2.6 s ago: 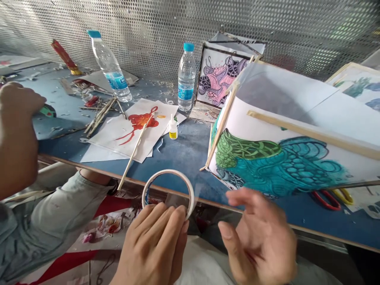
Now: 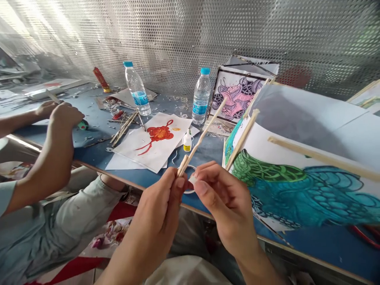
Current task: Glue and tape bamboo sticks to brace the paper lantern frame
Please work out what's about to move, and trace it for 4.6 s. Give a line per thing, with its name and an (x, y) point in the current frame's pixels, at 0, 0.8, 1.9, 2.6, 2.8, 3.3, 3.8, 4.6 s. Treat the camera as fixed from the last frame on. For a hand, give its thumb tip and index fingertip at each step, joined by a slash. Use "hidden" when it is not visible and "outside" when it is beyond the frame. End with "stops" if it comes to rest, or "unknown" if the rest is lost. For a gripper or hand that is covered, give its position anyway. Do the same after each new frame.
long spliced bamboo stick: (182, 169) (190, 179) (167, 182) (175, 187) (175, 186) (178, 185) (179, 187) (165, 189)
strip of white tape: (192, 180) hidden (171, 172) (171, 171) (172, 170) (177, 172) (182, 174) (172, 189)
left hand: (181, 178)/(184, 193) (184, 191)/(192, 192) (156, 195)/(162, 180) (159, 199)/(163, 184) (158, 195)/(164, 180) (164, 195)/(171, 181) (168, 193)/(173, 182) (161, 194)/(169, 210)
right hand: (193, 182)/(195, 192) (193, 179)/(192, 186) (195, 208)/(200, 183) (179, 186)/(175, 192) (176, 184)/(175, 191) (183, 185)/(182, 186) (182, 185)/(181, 189) (182, 192)/(180, 190)

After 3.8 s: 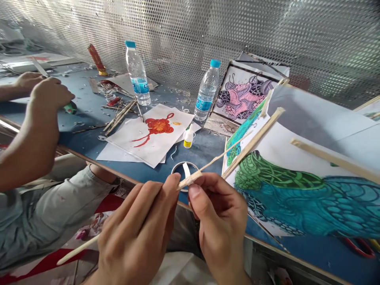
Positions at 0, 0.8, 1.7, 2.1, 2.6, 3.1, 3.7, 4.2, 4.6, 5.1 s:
long spliced bamboo stick: (182, 185) (166, 187) (180, 236) (167, 194) (171, 194) (173, 190) (163, 205) (174, 212) (175, 211) (177, 210)
strip of white tape: (187, 172) (175, 187) (188, 216) (164, 199) (162, 199) (180, 199) (177, 210) (183, 213) (173, 250) (178, 201)
left hand: (169, 191)/(175, 179) (163, 193)/(170, 211) (182, 235)/(177, 271) (153, 208)/(158, 194) (159, 208)/(165, 192) (155, 203)/(166, 183) (165, 210)/(173, 221) (174, 216)/(180, 223) unknown
right hand: (186, 183)/(186, 188) (185, 191)/(184, 189) (184, 206)/(182, 202) (176, 221)/(178, 216) (184, 203)/(183, 191) (186, 211)/(186, 225) (203, 183)/(189, 187) (181, 212)/(180, 217) (188, 205)/(187, 216) (186, 207)/(187, 220)

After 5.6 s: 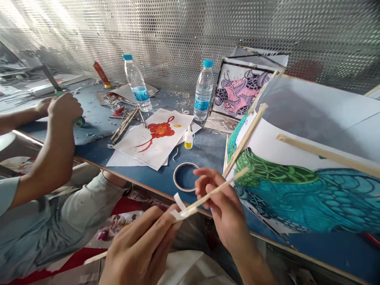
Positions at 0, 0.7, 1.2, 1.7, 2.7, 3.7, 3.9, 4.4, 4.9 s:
long spliced bamboo stick: (182, 215) (173, 201) (175, 195) (175, 198) (173, 198) (172, 207) (171, 210) (167, 199) (174, 201)
strip of white tape: (180, 204) (179, 202) (178, 196) (179, 195) (176, 197) (173, 203) (172, 207) (182, 205) (176, 197)
left hand: (168, 222)/(182, 220) (157, 210)/(170, 196) (159, 201)/(168, 193) (163, 203)/(170, 194) (163, 206)/(173, 193) (161, 218)/(170, 209) (167, 216)/(177, 213) (170, 209)/(176, 221) (181, 215)/(181, 223)
right hand: (206, 190)/(194, 184) (179, 204)/(183, 225) (176, 212)/(181, 231) (178, 201)/(181, 223) (181, 210)/(181, 216) (166, 210)/(178, 218) (161, 213)/(191, 208) (182, 226)/(182, 199) (175, 203)/(175, 208)

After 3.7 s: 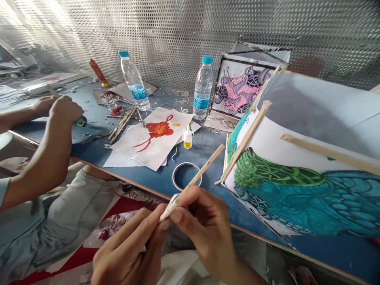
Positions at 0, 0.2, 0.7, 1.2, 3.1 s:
long spliced bamboo stick: (169, 210) (169, 212) (165, 200) (172, 203) outside
strip of white tape: (171, 206) (170, 210) (181, 207) (174, 199) hidden
left hand: (158, 221)/(168, 211) (165, 219)/(175, 215) (167, 212)/(174, 223) (180, 218)/(180, 225) unknown
right hand: (163, 214)/(175, 222) (158, 217)/(190, 210) (179, 231)/(180, 201) (172, 206)/(173, 211) outside

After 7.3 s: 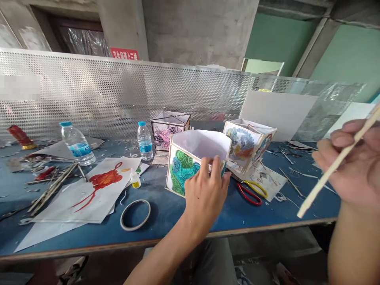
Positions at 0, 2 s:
small glue bottle with yellow label: (135, 179) (130, 195)
left hand: (227, 169)/(219, 160) (130, 205)/(142, 189)

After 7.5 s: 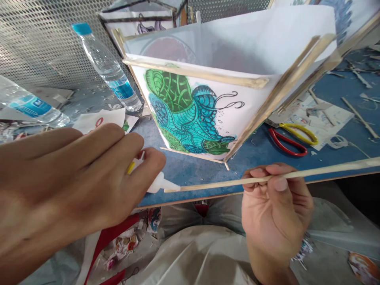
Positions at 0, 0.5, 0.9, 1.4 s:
long spliced bamboo stick: (278, 177) (278, 176) (281, 173) (274, 170)
right hand: (272, 174)/(274, 172) (273, 173)/(274, 171) (273, 170)/(276, 167) (276, 166)/(276, 164)

